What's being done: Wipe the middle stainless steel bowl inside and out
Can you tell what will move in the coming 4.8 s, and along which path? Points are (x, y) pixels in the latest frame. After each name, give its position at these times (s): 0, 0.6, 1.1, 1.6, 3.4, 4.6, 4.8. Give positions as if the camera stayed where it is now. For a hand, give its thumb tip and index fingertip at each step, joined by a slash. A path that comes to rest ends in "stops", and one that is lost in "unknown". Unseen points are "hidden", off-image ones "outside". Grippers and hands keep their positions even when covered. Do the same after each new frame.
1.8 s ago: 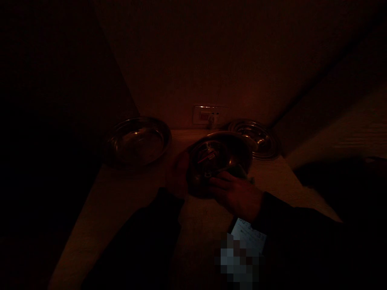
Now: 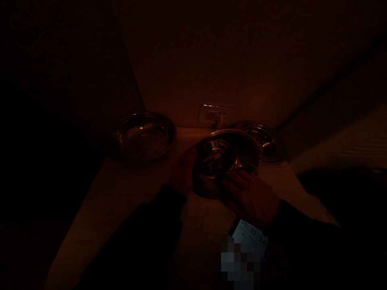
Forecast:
stainless steel bowl: (226, 163) (226, 164) (227, 164) (227, 166) (217, 158) stops
dark wiping cloth: (235, 174) (225, 184) (225, 185) (223, 186) (208, 189) (223, 172) (226, 173)
left hand: (194, 146)/(205, 147) (195, 147)/(208, 148) (196, 148)/(209, 148) (195, 148)/(208, 149) (185, 144)/(196, 148) stops
right hand: (225, 194)/(221, 184) (222, 198)/(212, 190) (222, 199)/(212, 192) (221, 199)/(211, 192) (207, 198)/(199, 176) (221, 177)/(211, 171) (228, 175)/(215, 166)

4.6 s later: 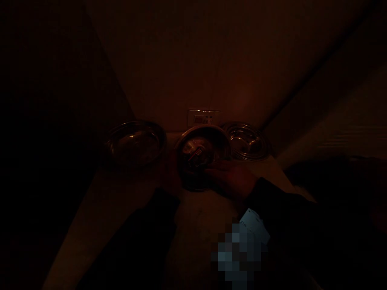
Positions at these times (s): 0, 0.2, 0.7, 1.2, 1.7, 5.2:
stainless steel bowl: (203, 156) (204, 157) (204, 157) (204, 158) (195, 154) (201, 146)
dark wiping cloth: (212, 172) (215, 172) (241, 179) (246, 182) (226, 172) hidden
smartphone with lit screen: (243, 247) (243, 247) (243, 247) (239, 247) (224, 234) (224, 234)
left hand: (172, 149)/(184, 150) (173, 150)/(185, 152) (174, 153)/(185, 152) (172, 151)/(183, 151) (166, 150)/(174, 145) (175, 147)/(181, 142)
right hand: (211, 176)/(201, 172) (217, 175)/(204, 167) (250, 191)/(240, 176) (255, 192)/(251, 176) (232, 170)/(226, 156) unknown

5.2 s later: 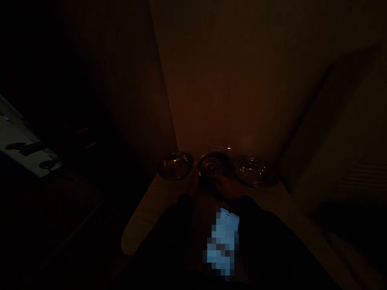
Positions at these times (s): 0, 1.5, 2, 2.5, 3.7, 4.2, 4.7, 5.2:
dark wiping cloth: hidden (211, 185) (212, 185) hidden (230, 161) (229, 159) (225, 161) (217, 164)

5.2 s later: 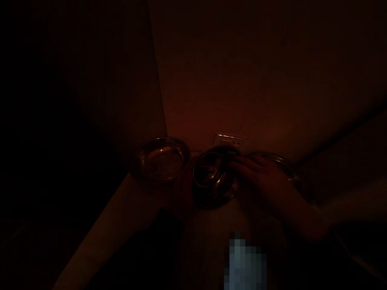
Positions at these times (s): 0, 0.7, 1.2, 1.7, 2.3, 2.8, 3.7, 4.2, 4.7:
stainless steel bowl: (218, 176) (218, 174) (220, 174) (221, 174) (223, 174) (223, 175) (225, 179) stops
dark wiping cloth: (233, 167) (219, 187) (218, 198) (225, 195) (227, 198) (221, 200) (223, 203) (220, 202) (224, 204)
right hand: (243, 175)/(227, 163) (224, 189)/(214, 182) (225, 197)/(209, 191) (228, 205)/(222, 198) (238, 212)/(223, 200) (231, 211)/(216, 204) (231, 214)/(217, 209) (230, 213)/(216, 207) (232, 215)/(219, 209)

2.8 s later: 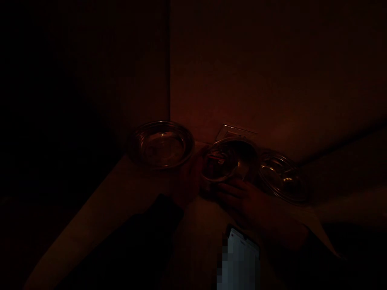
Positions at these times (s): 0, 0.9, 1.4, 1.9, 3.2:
left hand: (201, 155)/(211, 147) (203, 155)/(214, 149) (203, 155)/(213, 151) (202, 155)/(210, 157) (202, 154)/(208, 164)

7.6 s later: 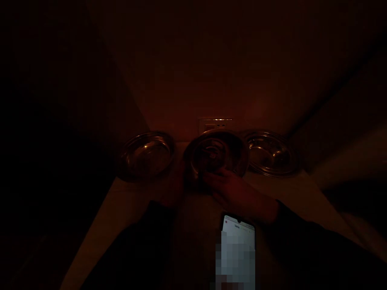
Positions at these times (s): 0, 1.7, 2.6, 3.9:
dark wiping cloth: (209, 180) hidden (209, 176) (201, 185)

